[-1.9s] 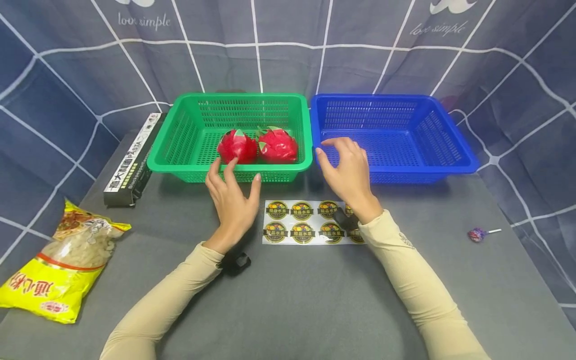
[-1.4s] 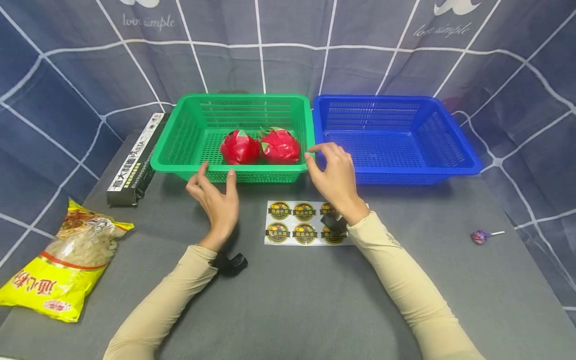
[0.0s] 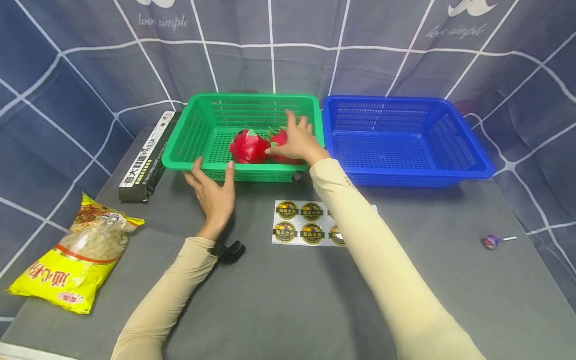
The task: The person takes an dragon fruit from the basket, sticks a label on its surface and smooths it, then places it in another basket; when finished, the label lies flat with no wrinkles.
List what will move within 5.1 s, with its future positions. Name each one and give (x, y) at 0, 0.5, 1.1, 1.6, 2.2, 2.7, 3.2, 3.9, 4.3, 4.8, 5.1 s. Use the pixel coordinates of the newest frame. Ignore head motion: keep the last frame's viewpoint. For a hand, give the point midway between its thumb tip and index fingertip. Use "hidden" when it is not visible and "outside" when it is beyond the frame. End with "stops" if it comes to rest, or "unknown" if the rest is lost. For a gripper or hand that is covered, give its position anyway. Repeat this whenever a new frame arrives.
red dragon fruit with green tips: (284, 146) (284, 146) (284, 147) (284, 147) (285, 146) (284, 145) (284, 142) (282, 139) (281, 135) stops
right hand: (273, 128) (276, 139) (273, 142) (271, 144) (270, 151) (270, 152) (271, 149) (272, 141) (274, 131) (287, 118) (296, 120)

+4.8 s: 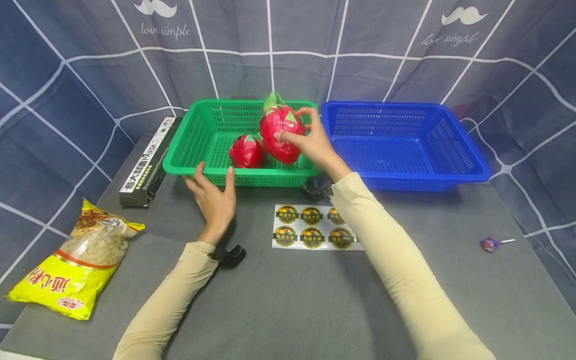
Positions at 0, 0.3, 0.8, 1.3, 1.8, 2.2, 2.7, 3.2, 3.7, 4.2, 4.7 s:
red dragon fruit with green tips: (282, 133) (283, 137) (301, 188) (325, 248) (329, 284) (325, 293) (322, 295) stops
right hand: (286, 123) (295, 125) (314, 182) (337, 249) (340, 286) (338, 296) (332, 301) (329, 301) (334, 292) (356, 258) (364, 230)

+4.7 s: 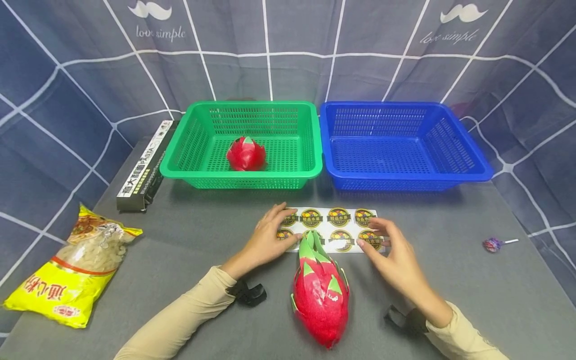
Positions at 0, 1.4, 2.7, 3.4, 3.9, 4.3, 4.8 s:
right hand: (365, 232) (343, 214) (347, 214) (341, 214) (338, 220) stops

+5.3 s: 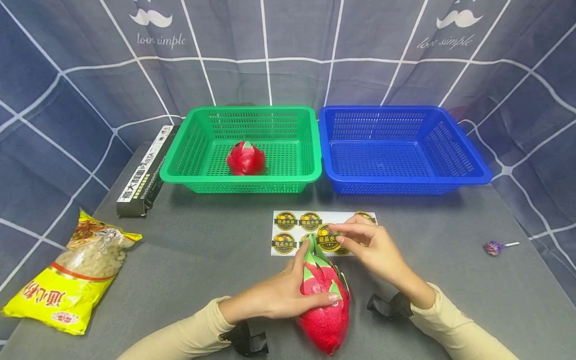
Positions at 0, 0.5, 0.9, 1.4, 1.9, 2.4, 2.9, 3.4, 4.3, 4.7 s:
red dragon fruit with green tips: (323, 303) (323, 300) (316, 264) (307, 235) (307, 234) (305, 233) (306, 233) stops
round black and gold label: (329, 237) (331, 234) (339, 229) (334, 242) (330, 244) (329, 242) (331, 242) stops
left hand: (320, 267) (320, 269) (304, 234) (287, 219) (286, 218) (283, 217) (283, 220) stops
right hand: (334, 236) (337, 235) (346, 231) (340, 240) (334, 242) (331, 238) (327, 231) (322, 237) (326, 235) (320, 242)

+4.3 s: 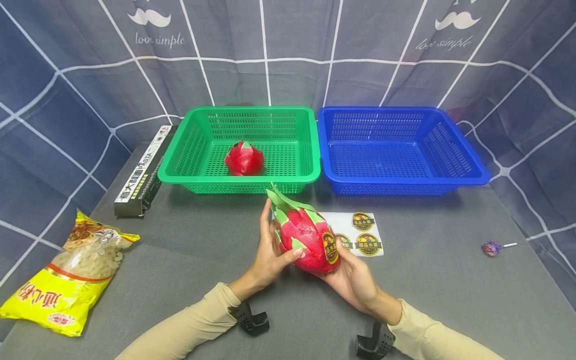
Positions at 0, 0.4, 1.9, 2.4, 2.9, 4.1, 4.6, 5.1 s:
red dragon fruit with green tips: (307, 237) (306, 238) (316, 253) (320, 269) (321, 274) (361, 244) (382, 208) (391, 163)
round black and gold label: (330, 248) (330, 248) (335, 272) (335, 299) (337, 305) (378, 277) (389, 242) (389, 195)
left hand: (284, 224) (285, 224) (297, 235) (308, 249) (309, 252) (316, 257) (315, 208) (336, 180)
right hand: (325, 236) (319, 243) (321, 243) (316, 259) (315, 268) (356, 241) (384, 199) (396, 152)

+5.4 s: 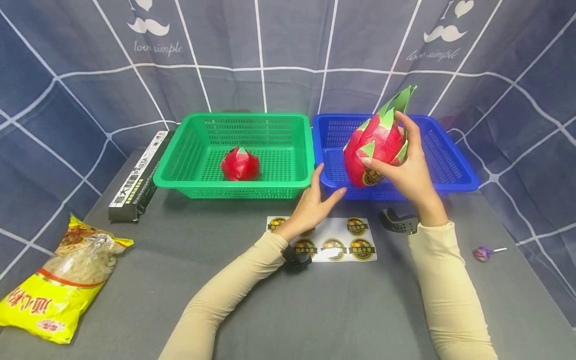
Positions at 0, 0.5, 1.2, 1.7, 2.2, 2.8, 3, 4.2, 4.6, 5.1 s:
red dragon fruit with green tips: (376, 147) (356, 142) (348, 158) (343, 160) stops
round black and gold label: (372, 177) (356, 163) (350, 173) (344, 173) (343, 171) (344, 169) (342, 164) stops
left hand: (331, 175) (331, 174) (332, 174) (332, 174) (332, 174) (327, 191) (323, 200) (193, 177) (189, 178) (189, 179)
right hand: (381, 135) (355, 127) (345, 145) (339, 148) (342, 149) (347, 145) (351, 144) (290, 182) (269, 183) (237, 170)

